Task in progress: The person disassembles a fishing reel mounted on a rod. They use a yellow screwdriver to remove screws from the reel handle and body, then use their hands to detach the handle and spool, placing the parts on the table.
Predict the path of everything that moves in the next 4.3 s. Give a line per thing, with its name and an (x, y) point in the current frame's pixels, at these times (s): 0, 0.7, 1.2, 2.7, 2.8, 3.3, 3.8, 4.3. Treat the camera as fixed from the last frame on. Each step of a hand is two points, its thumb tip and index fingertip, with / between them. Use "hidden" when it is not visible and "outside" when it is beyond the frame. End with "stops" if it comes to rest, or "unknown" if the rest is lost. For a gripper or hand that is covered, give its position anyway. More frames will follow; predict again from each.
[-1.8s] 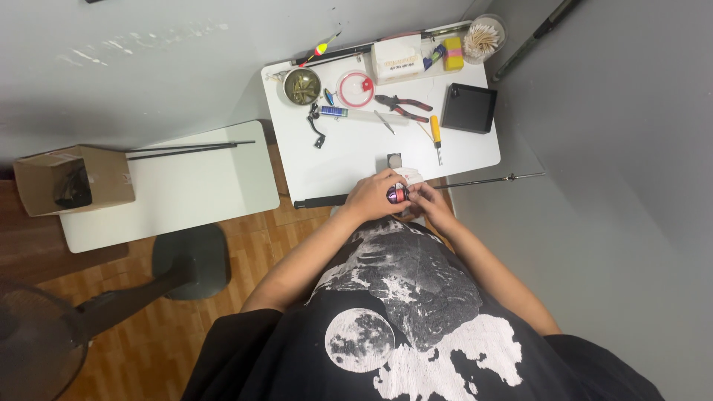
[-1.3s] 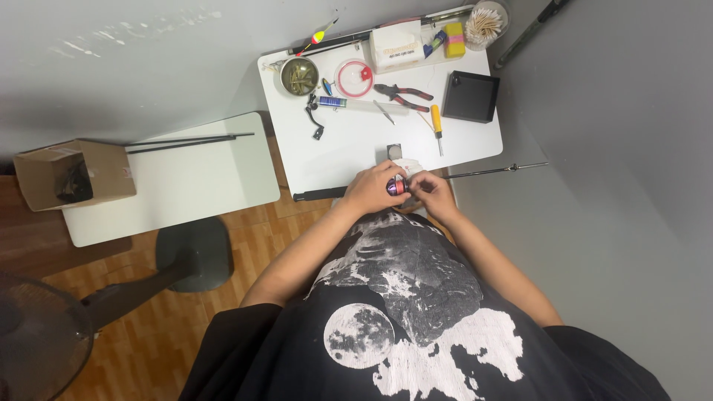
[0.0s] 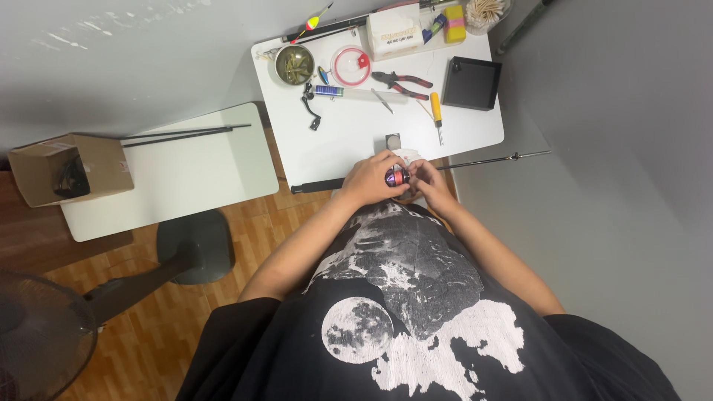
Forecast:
right hand: (410, 179)/(409, 173) (409, 180)/(409, 174) (412, 177)/(410, 168) (409, 178)/(410, 177) (409, 177)/(411, 177) (408, 181)/(413, 165) (412, 177)/(417, 159) (410, 178)/(413, 166)

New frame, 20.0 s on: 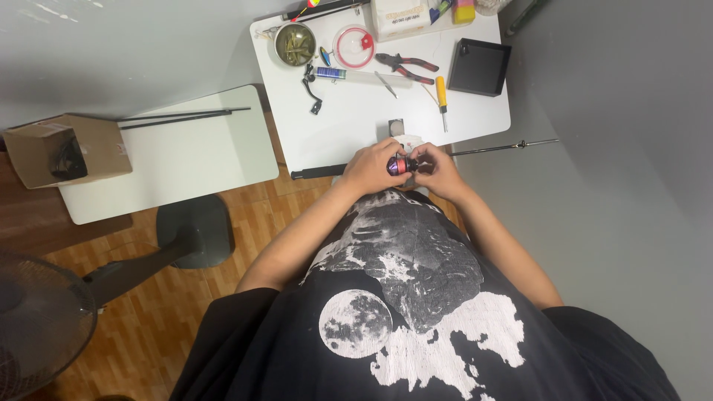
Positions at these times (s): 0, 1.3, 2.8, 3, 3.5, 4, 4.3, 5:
purple reel spool with pink line: (397, 165) (397, 165) (403, 151) (365, 127) (288, 107) (293, 100) stops
round black drag knob: (412, 165) (423, 165) (427, 154) (437, 149) (448, 157) (447, 155) (437, 148) (402, 157)
left hand: (408, 176)/(400, 156) (407, 177)/(404, 156) (402, 170)/(400, 129) (374, 141)/(361, 104) (303, 114)/(283, 99) (305, 110)/(284, 88) (328, 109)/(302, 76) (405, 165)/(410, 149)
right hand: (412, 177)/(413, 160) (408, 168)/(408, 168) (404, 165)/(407, 142) (417, 153)/(416, 133) (433, 161)/(430, 141) (435, 157)/(434, 143) (429, 154)/(433, 127) (415, 155)/(411, 131)

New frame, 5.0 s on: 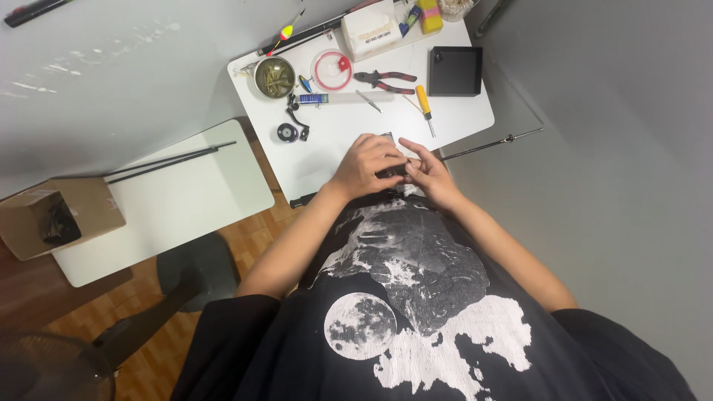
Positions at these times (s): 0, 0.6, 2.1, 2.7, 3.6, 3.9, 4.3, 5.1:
round black drag knob: (393, 169) (320, 120) (347, 104) stops
left hand: (398, 176)/(401, 160) (318, 128)/(318, 118) (411, 169)/(412, 151) (377, 146)/(376, 138) (306, 113)/(308, 110) (320, 107)/(322, 103) (360, 162)/(364, 157) (370, 175)/(374, 166)
right hand: (407, 165)/(400, 142) (403, 177)/(399, 171) (417, 166)/(411, 164) (409, 162)/(399, 159) (437, 163)/(429, 156) (439, 160)/(431, 153) (439, 122)/(440, 115) (415, 115)/(420, 113)

